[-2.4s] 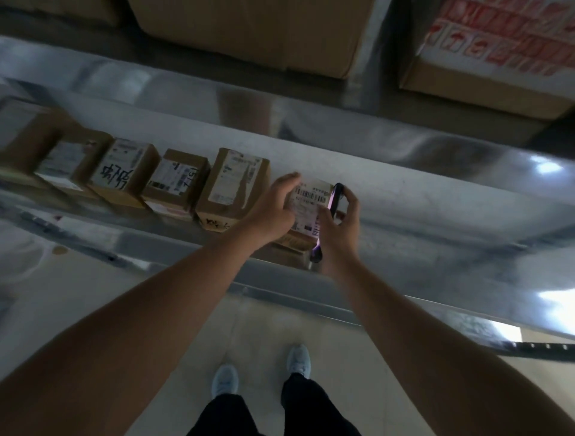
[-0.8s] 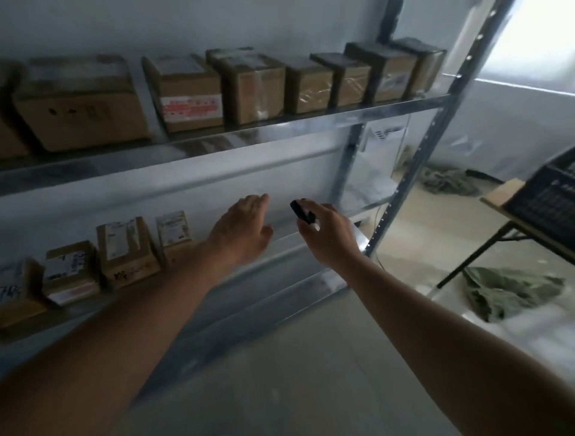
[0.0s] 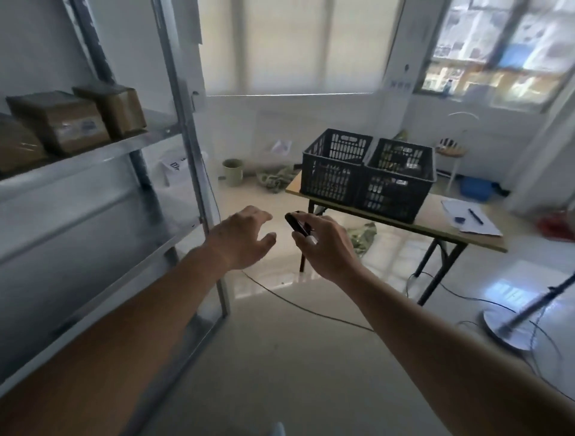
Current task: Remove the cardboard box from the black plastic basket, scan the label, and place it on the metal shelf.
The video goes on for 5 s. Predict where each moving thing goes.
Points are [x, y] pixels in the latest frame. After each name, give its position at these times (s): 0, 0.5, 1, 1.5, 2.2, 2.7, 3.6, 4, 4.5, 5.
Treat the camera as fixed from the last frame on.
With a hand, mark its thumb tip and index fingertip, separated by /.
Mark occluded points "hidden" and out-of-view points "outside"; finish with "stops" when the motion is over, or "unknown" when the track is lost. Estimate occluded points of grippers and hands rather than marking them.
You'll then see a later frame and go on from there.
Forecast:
black handheld barcode scanner: [298, 226] [375, 179] [424, 164] [419, 154] [405, 164] [406, 167] [412, 157] [410, 152] [411, 144] [413, 140]
cardboard box with orange tape: hidden hidden hidden hidden [383, 187] [381, 189] [396, 162] [395, 153] [396, 136] [394, 130]
left hand: [276, 231]/[271, 212] [356, 180]/[355, 170] [402, 164]/[399, 158] [404, 159]/[402, 153] [383, 184]/[386, 188] [380, 190]/[388, 185] [397, 155]/[390, 157] [397, 146]/[394, 139] [399, 129]/[401, 121] [396, 124]/[400, 115]
right hand: [295, 233]/[293, 211] [371, 182]/[374, 169] [420, 163]/[422, 157] [415, 154]/[416, 148] [402, 163]/[403, 161] [404, 167]/[404, 164] [410, 155]/[409, 154] [409, 151]/[406, 149] [411, 142]/[406, 142] [412, 138]/[409, 139]

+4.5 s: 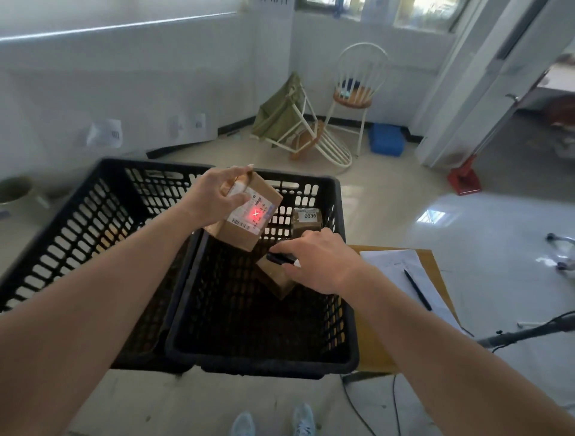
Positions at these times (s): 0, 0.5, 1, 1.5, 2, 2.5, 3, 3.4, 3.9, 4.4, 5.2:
black handheld barcode scanner: [281, 259] [281, 263] [261, 211] [153, 340] hidden hidden hidden hidden hidden hidden hidden
cardboard box with orange tape: [245, 212] [233, 205] [198, 216] outside hidden hidden hidden hidden hidden hidden hidden
left hand: [248, 193]/[251, 163] [234, 188]/[241, 155] [176, 191]/[179, 164] outside unknown
right hand: [279, 261]/[271, 244] [277, 268]/[272, 247] [255, 215]/[256, 187] [153, 361]/[148, 297] unknown

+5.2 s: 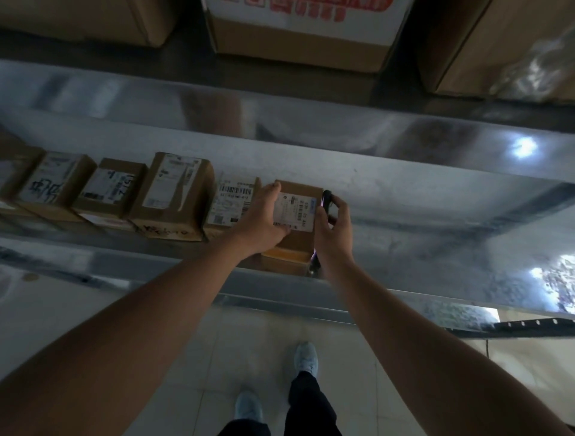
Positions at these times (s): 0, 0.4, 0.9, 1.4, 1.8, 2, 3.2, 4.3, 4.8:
black handheld barcode scanner: [323, 216] [328, 211] [341, 216] outside hidden hidden hidden hidden outside
left hand: [288, 231]/[275, 182] [287, 227]/[288, 176] [296, 230]/[294, 193] outside/[453, 370] unknown
right hand: [322, 206]/[328, 197] [323, 198]/[330, 186] [336, 223]/[341, 197] outside unknown

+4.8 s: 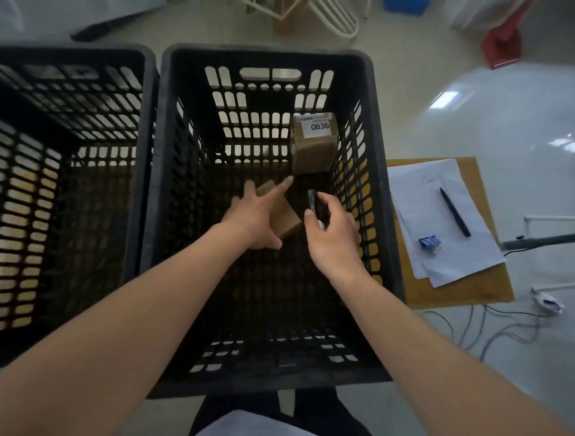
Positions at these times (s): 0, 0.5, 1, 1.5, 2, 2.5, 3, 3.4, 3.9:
black handheld barcode scanner: [316, 207] [309, 212] [305, 216] [293, 224] [307, 209] [305, 63] [77, 62] hidden hidden
small cardboard box with handwritten number: [274, 212] [266, 223] [266, 213] [259, 175] [223, 102] [171, 31] outside hidden hidden
left hand: [277, 245]/[287, 178] [272, 219]/[263, 179] [259, 186]/[256, 178] [243, 184]/[242, 145] [213, 125]/[207, 58] [167, 91]/outside outside unknown
right hand: [310, 208]/[320, 190] [305, 212]/[313, 192] [301, 217]/[301, 196] [291, 232]/[280, 195] [295, 219]/[277, 184] [291, 61]/outside [64, 88]/outside unknown

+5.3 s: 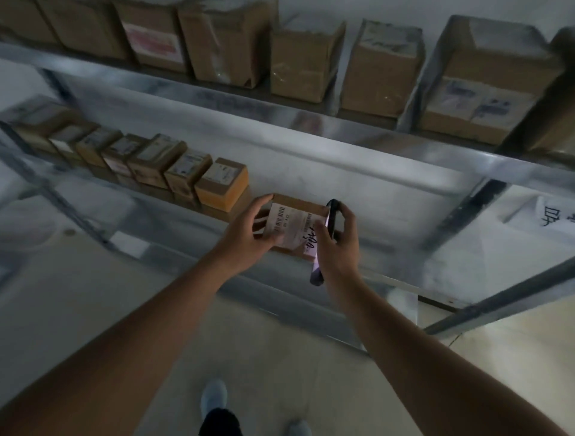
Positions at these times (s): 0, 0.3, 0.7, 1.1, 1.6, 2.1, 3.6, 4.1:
black handheld barcode scanner: [325, 238] [294, 220] [284, 213] [291, 208] [292, 192] [323, 222] hidden hidden
small cardboard box with handwritten number: [295, 228] [267, 202] [260, 194] [265, 194] [262, 188] [248, 182] hidden hidden
left hand: [282, 233]/[274, 195] [258, 210]/[255, 177] [255, 200]/[253, 176] [260, 195]/[263, 177] [260, 190]/[265, 174] [288, 208]/[303, 185] unknown
right hand: [319, 221]/[336, 202] [291, 204]/[305, 191] [281, 198]/[297, 188] [286, 198]/[301, 186] [288, 184]/[297, 177] [321, 215]/[332, 205] unknown

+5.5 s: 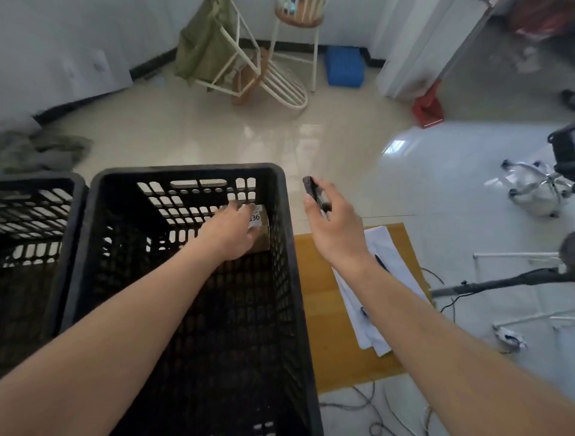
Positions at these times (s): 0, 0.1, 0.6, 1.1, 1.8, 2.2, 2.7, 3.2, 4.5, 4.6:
black handheld barcode scanner: [315, 194] [315, 197] [310, 207] [314, 218] [309, 288] outside hidden hidden hidden hidden
cardboard box labeled 0836: [255, 227] [255, 227] [251, 250] [245, 253] [197, 272] outside hidden hidden hidden hidden
left hand: [257, 228]/[250, 203] [258, 231]/[249, 201] [253, 227]/[255, 226] [240, 244]/[240, 247] [211, 341]/[155, 251] outside unknown
right hand: [309, 194]/[313, 178] [309, 196]/[313, 180] [304, 208]/[308, 191] [307, 216]/[311, 200] [284, 250]/[280, 223] outside/[145, 432] unknown

